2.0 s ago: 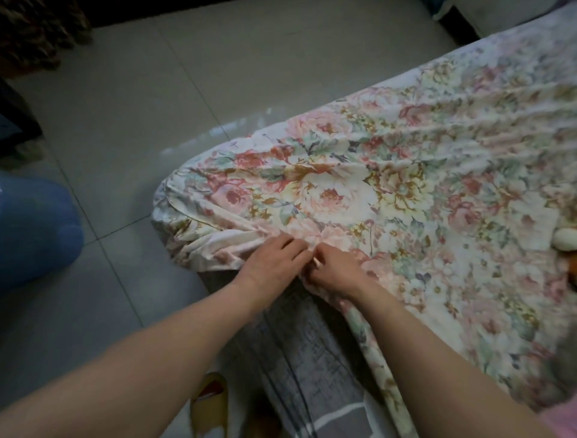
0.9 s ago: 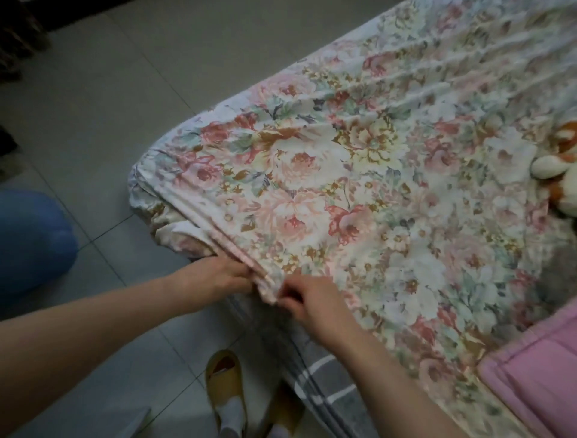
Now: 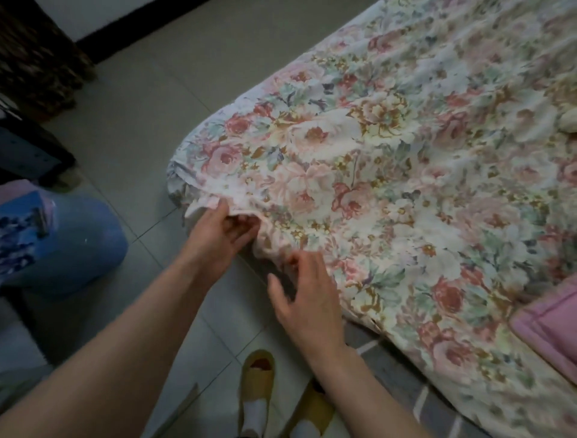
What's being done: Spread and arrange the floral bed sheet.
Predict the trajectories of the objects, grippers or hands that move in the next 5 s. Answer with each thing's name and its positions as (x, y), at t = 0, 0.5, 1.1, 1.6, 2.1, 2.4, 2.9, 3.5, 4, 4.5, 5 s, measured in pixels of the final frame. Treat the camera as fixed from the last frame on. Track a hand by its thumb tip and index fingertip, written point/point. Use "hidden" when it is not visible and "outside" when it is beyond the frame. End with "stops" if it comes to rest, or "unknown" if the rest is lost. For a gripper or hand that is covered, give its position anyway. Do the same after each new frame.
floral bed sheet: (406, 190) (404, 201) (392, 205) (435, 215) (433, 236) (453, 240) (430, 231) (468, 302) (504, 349) (552, 403) outside
left hand: (227, 200)/(244, 204) (282, 240)/(279, 235) (273, 299)/(279, 311) (368, 265)/(342, 267) (362, 433)/(377, 424) (404, 356)/(385, 347) (414, 346)/(435, 326) outside outside outside outside
right hand: (275, 273)/(284, 263) (326, 251)/(322, 245) (249, 354)/(246, 367) (355, 312)/(376, 306) (338, 410)/(326, 386) (419, 393)/(429, 388) (452, 359)/(446, 334) outside outside outside outside

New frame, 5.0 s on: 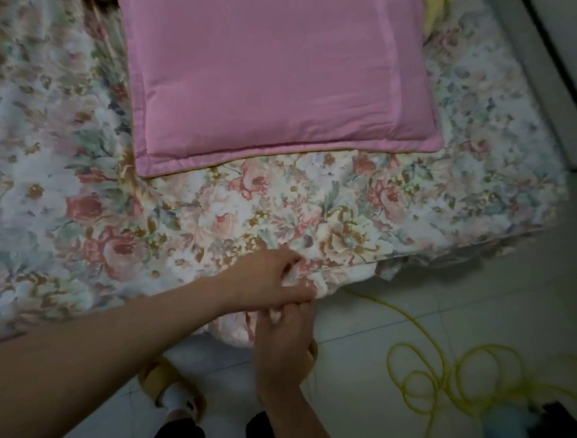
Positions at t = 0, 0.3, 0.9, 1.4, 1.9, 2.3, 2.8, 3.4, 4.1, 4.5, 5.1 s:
floral bed sheet: (225, 217) (272, 194) (381, 191) (420, 194) (451, 182) (482, 171) (478, 154) (487, 154) outside stops
left hand: (311, 287)/(300, 276) (322, 248)/(311, 257) (405, 258)/(396, 249) (457, 292)/(460, 260) (463, 277)/(466, 281) (497, 243)/(505, 229) (506, 226)/(511, 207) (538, 194)/(538, 167) (482, 177)/(518, 154) outside outside
right hand: (271, 298)/(278, 294) (343, 271)/(346, 263) (432, 248)/(417, 255) (501, 265)/(486, 278) (506, 231)/(481, 243) (553, 243)/(557, 235) (569, 209)/(554, 225) outside (535, 197)/(551, 162) outside outside

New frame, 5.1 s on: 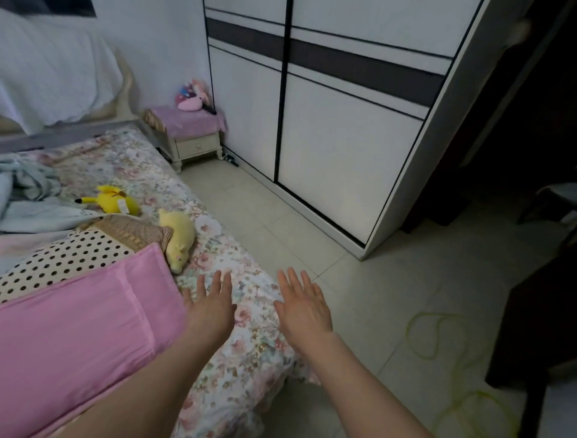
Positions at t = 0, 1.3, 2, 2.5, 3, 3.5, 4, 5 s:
left hand: (234, 300)/(224, 268) (230, 226)/(213, 213) (258, 202)/(239, 196) (246, 190)/(228, 186) (208, 156)/(190, 152) (184, 128)/(169, 126) (148, 110)/(134, 107) (103, 95)/(92, 93)
right hand: (278, 295)/(282, 265) (250, 218)/(240, 203) (270, 190)/(255, 181) (255, 178)/(241, 171) (216, 146)/(203, 139) (192, 122)/(181, 117) (157, 103)/(147, 99) (115, 87)/(106, 86)

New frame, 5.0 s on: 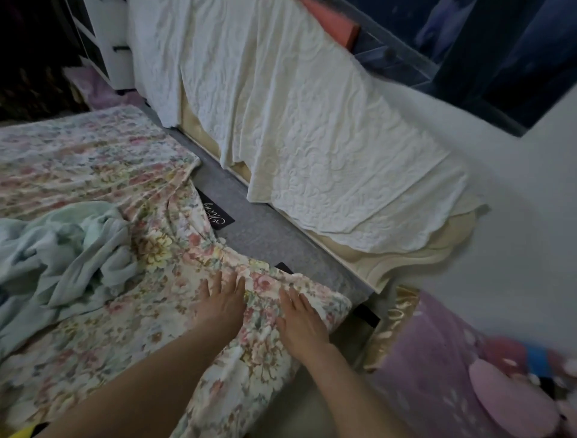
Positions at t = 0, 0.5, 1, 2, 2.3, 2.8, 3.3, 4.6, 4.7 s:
floral bed sheet: (162, 271) (162, 271) (161, 266) (184, 266) (197, 256) (210, 266) (225, 271) (249, 285) (247, 286)
left hand: (242, 296)/(241, 270) (262, 270)/(257, 254) (264, 265)/(265, 258) (285, 241)/(287, 239) (308, 249)/(312, 246) (303, 249)/(303, 246) (304, 247)/(304, 245) (334, 269)/(336, 268) (330, 270)/(335, 264)
right hand: (278, 310)/(282, 283) (300, 273)/(299, 255) (302, 274)/(300, 263) (305, 271)/(306, 268) (312, 260)/(308, 263) (317, 284)/(320, 284) (337, 286)/(341, 285) (370, 295)/(368, 296) (362, 292)/(360, 289)

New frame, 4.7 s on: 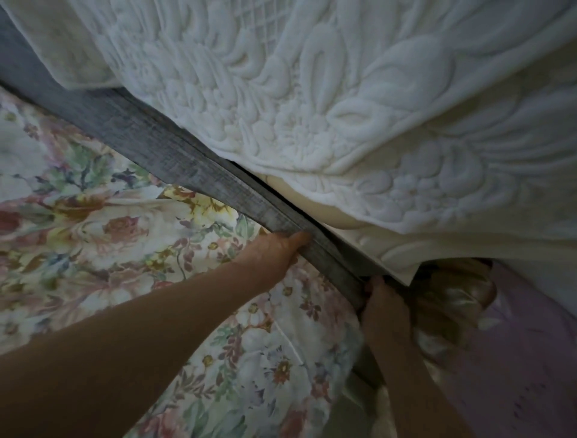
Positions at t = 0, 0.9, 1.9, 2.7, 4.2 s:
floral bed sheet: (162, 257) outside outside outside (57, 274)
left hand: (296, 251)/(309, 232) (76, 153)/(84, 144) (1, 82)/(2, 56) outside (198, 331)/(181, 294)
right hand: (372, 293)/(367, 282) (132, 158)/(133, 150) (44, 128)/(37, 104) (44, 135)/(30, 109) (252, 305)/(243, 269)

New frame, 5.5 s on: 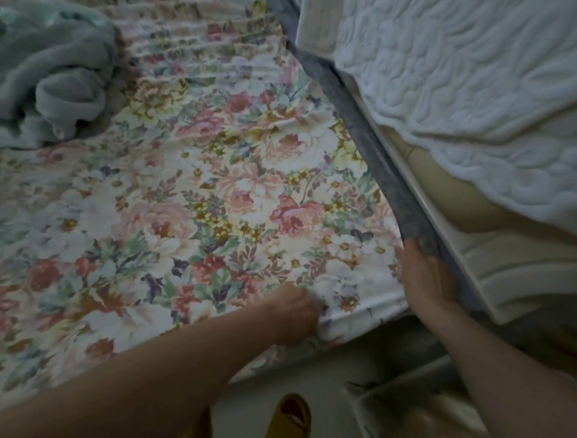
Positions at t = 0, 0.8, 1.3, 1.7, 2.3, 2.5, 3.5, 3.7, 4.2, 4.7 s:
floral bed sheet: (198, 208) (128, 174) (54, 128) (116, 64) (175, 36) (184, 27) outside outside outside outside
left hand: (310, 325)/(314, 313) (231, 263)/(229, 230) (126, 230)/(139, 183) (128, 129)/(122, 107) (186, 57)/(184, 42) (192, 34)/(188, 20) outside outside outside outside
right hand: (400, 250)/(409, 254) (246, 251)/(236, 216) (211, 201)/(181, 148) (186, 159)/(164, 107) (188, 61)/(191, 46) (196, 36)/(200, 23) (201, 12)/(202, 2) (201, 12)/(203, 3) (201, 15)/(202, 3) outside

